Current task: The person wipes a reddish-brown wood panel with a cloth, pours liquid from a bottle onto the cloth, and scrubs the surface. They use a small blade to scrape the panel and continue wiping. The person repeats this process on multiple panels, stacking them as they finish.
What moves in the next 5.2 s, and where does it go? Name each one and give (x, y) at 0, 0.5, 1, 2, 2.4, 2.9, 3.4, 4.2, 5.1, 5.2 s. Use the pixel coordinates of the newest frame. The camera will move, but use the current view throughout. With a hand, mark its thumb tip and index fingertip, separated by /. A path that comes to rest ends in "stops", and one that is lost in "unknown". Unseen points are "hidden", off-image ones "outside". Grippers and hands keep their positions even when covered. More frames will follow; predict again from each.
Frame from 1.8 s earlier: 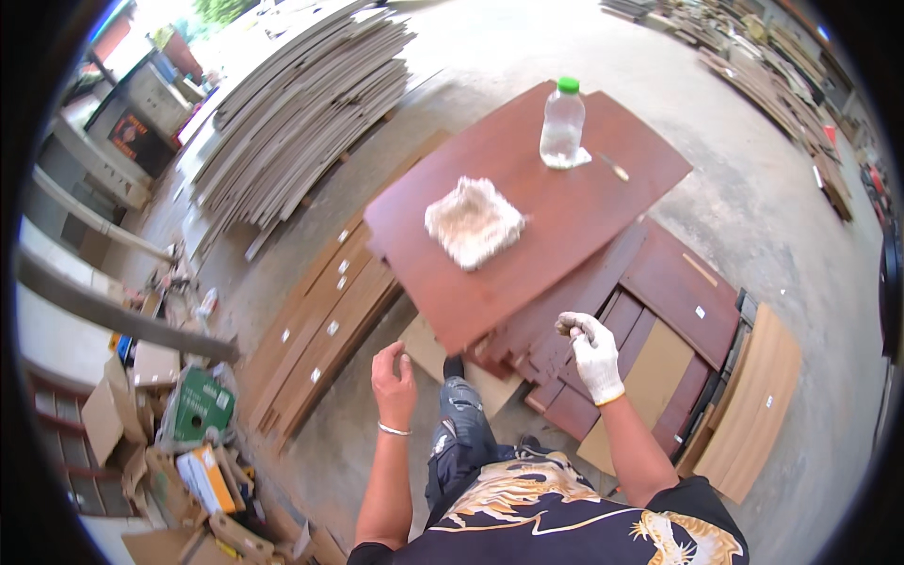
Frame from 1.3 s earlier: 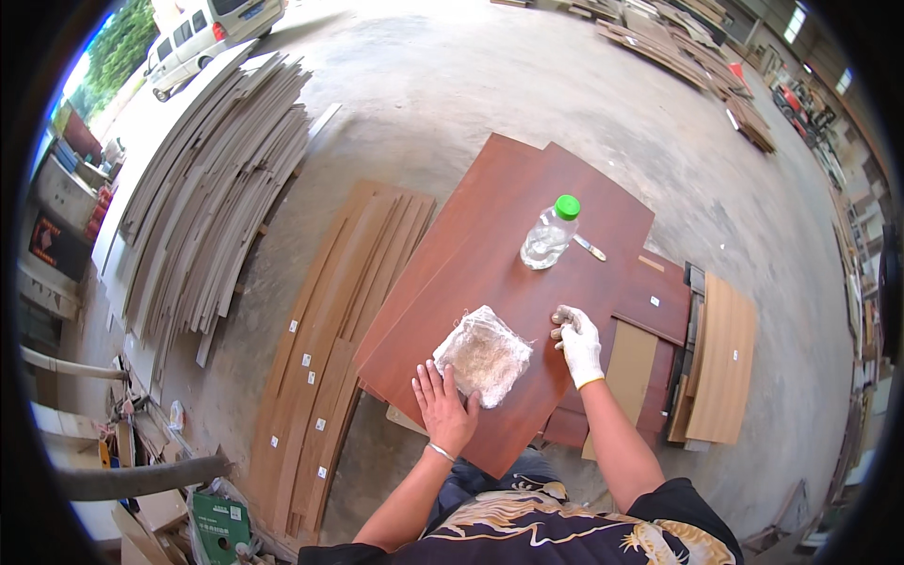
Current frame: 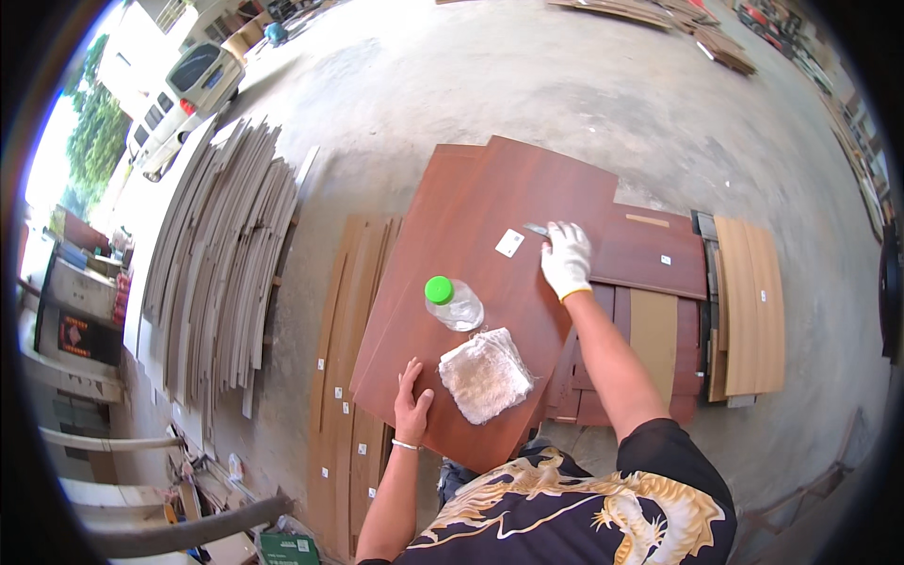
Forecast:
clear plastic bottle with green cap: (453, 304) (453, 304) (453, 304) (453, 304) (453, 304) (453, 304) (447, 302) (488, 330) (441, 302) (429, 259)
stained white cloth: (484, 376) (484, 376) (484, 376) (488, 381) (619, 401) (595, 445) (630, 431) (562, 360) (505, 315) (509, 304)
small metal scraper blade: (541, 230) (514, 250) (542, 375) (539, 380) (539, 380) (539, 380) hidden hidden hidden hidden
left hand: (432, 393)/(422, 365) (427, 394)/(424, 373) (408, 386)/(407, 363) (440, 374)/(431, 359) (577, 418)/(572, 380) (398, 333)/(379, 314) (441, 296)/(417, 268) (472, 310)/(482, 307) (434, 302)/(427, 283) (438, 275)/(418, 255)
right hand: (546, 241)/(552, 223) (523, 262)/(529, 259) (537, 384)/(532, 383) (573, 376)/(571, 363) (525, 406)/(547, 375) (537, 425)/(527, 421) (590, 438)/(584, 409) (575, 352)/(548, 328) (557, 299)/(518, 281) (566, 296)/(532, 279)

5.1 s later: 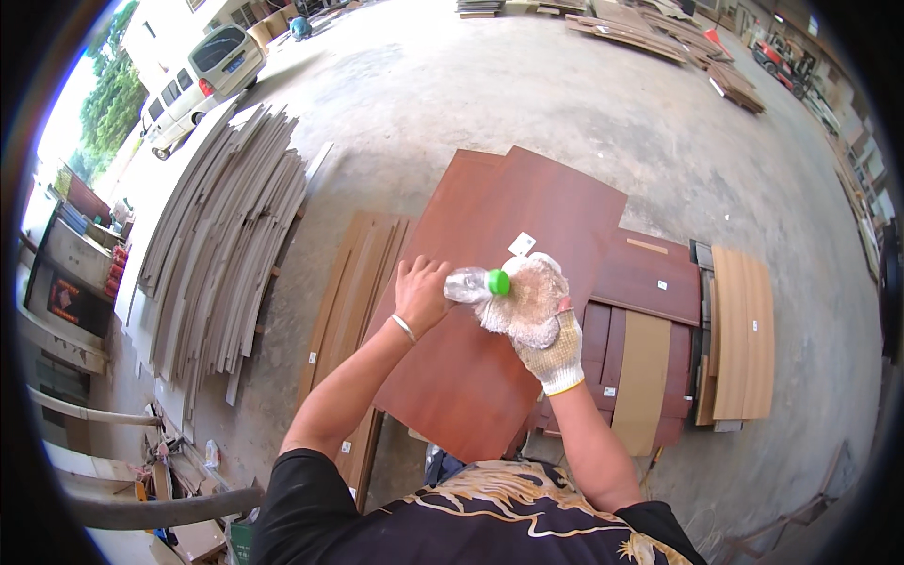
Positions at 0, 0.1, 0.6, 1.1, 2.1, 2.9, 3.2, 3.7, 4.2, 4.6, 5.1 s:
clear plastic bottle with green cap: (463, 285) (453, 246) (426, 217) (417, 208) stops
stained white cloth: (525, 299) (529, 294) (537, 365) (608, 218) (523, 148) (479, 218) (617, 195) (591, 267) (545, 332) (536, 362) (603, 263)
left hand: (451, 292)/(446, 272) (456, 267)/(439, 245) (435, 257)/(407, 242) (431, 287)/(407, 269) (452, 286)/(424, 266) (439, 287)/(412, 269) (443, 281)/(419, 263) (434, 275)/(409, 259) (428, 269)/(402, 257) (431, 273)/(406, 256) (442, 276)/(415, 256)
right hand: (573, 293)/(536, 275) (581, 293)/(548, 276) (519, 402)/(529, 363) (594, 240)/(600, 228) (511, 155)/(518, 147) (487, 217)/(475, 206) (610, 203)/(608, 180) (586, 288)/(583, 275) (550, 359)/(536, 340) (538, 388)/(528, 359) (594, 298)/(592, 283)

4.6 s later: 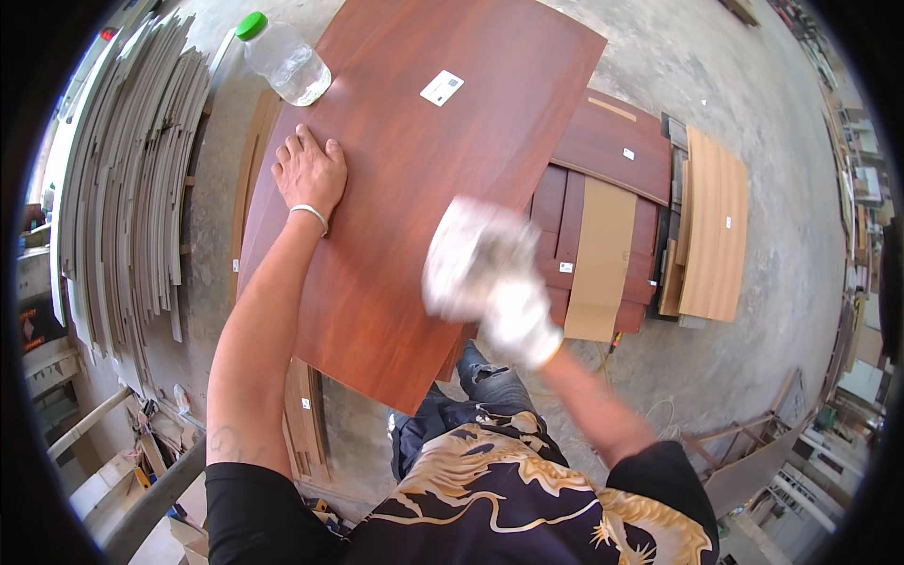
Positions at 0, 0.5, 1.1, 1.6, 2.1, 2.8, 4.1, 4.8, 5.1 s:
stained white cloth: (476, 258) (578, 123) (481, 285) (515, 208) (495, 221) (502, 221) (572, 115) (514, 184) (507, 206)
right hand: (480, 295)/(465, 254) (562, 169)/(560, 148) (478, 323)/(464, 294) (508, 260)/(508, 218) (479, 276)/(476, 243) (491, 260)/(487, 220) (557, 150)/(560, 120) (512, 215)/(503, 181) (488, 253)/(490, 211)

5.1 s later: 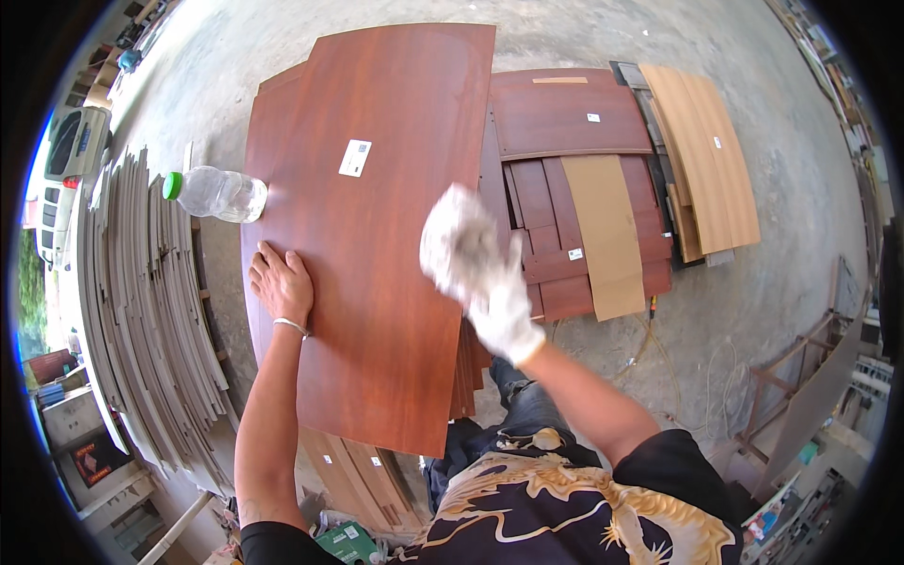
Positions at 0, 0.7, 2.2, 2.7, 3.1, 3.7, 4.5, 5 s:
clear plastic bottle with green cap: (218, 194) (218, 194) (218, 194) (223, 178) (186, 249) (238, 179) (351, 69) (351, 69)
stained white cloth: (459, 242) (540, 340) (397, 329) (392, 257) (308, 207) (343, 172) (298, 136) (273, 178)
left hand: (289, 254)/(259, 243) (481, 238)/(473, 190) (300, 317)/(265, 308) (265, 176)/(245, 173) (221, 239)/(225, 226) (279, 195)/(253, 179) (424, 394)/(412, 362) (448, 407)/(429, 373)
right hand: (460, 292)/(443, 254) (580, 343)/(555, 324) (422, 374)/(391, 346) (421, 244)/(406, 228) (329, 180)/(314, 179) (378, 149)/(360, 140) (318, 168)/(311, 150) (251, 188)/(269, 195)

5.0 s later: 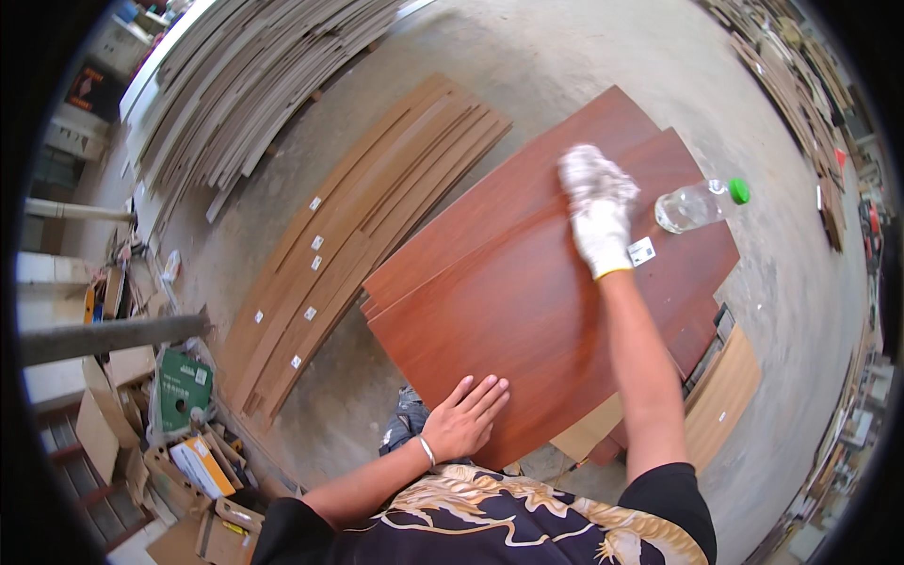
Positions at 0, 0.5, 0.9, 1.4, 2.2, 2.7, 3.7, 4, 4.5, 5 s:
stained white cloth: (595, 181) (540, 207) (403, 348) (433, 385) (487, 461) (486, 431) (463, 420) (452, 390) (407, 316) (416, 324)
left hand: (488, 424)/(505, 394) (499, 419)/(512, 386) (498, 421)/(507, 389) (456, 478)/(470, 454) (472, 299)/(486, 264) (457, 278)/(449, 236) (464, 281)/(476, 238) (459, 270)/(477, 234) (461, 258)/(486, 221) (436, 254)/(447, 244)
right hand: (575, 161)/(572, 179) (509, 221)/(503, 213) (415, 385)/(397, 366) (441, 425)/(423, 399) (496, 495)/(482, 472) (479, 462)/(479, 436) (433, 444)/(441, 418) (426, 413)/(438, 385) (377, 335)/(392, 300) (386, 340)/(403, 308)

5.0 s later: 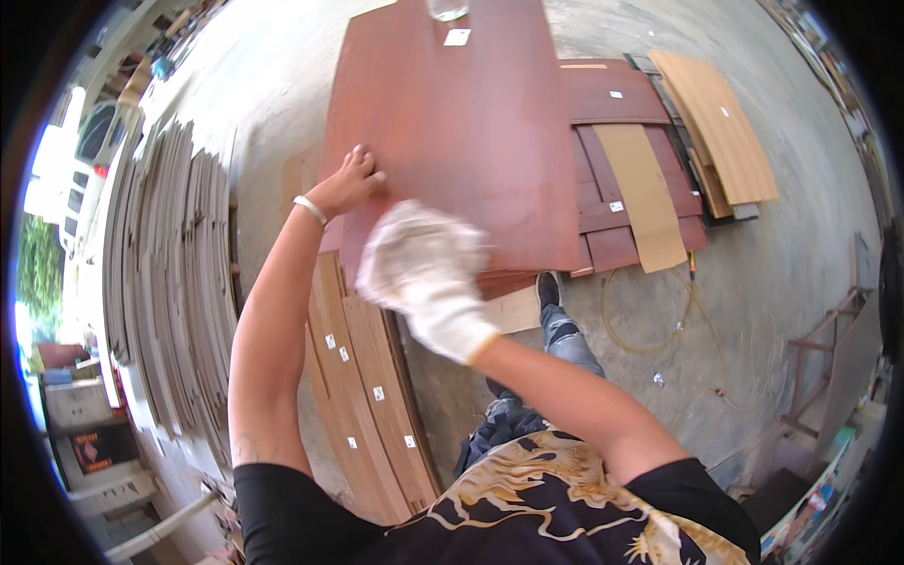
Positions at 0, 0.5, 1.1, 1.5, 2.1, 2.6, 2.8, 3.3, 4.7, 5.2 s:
stained white cloth: (418, 251) (555, 222) (541, 52) (412, 50) (411, 86) (417, 108) stops
small metal scraper blade: hidden hidden hidden hidden hidden (567, 177) (562, 188) (603, 104) (571, 64) (569, 60)
left hand: (373, 188)/(376, 179) (405, 192)/(373, 165) (433, 208)/(398, 183) (447, 201)/(410, 179) (439, 204)/(400, 185) (396, 198)/(358, 187) (382, 183)/(351, 175) (488, 182)/(473, 141) (502, 174)/(487, 136) (501, 174)/(485, 137)
right hand: (408, 286)/(396, 250) (551, 269)/(541, 231) (530, 67)/(526, 50) (412, 70)/(402, 62) (399, 114)/(392, 95) (610, 159)/(606, 155) (555, 199)/(560, 200) (597, 126)/(593, 119) (579, 76)/(580, 80) (578, 71)/(579, 73)

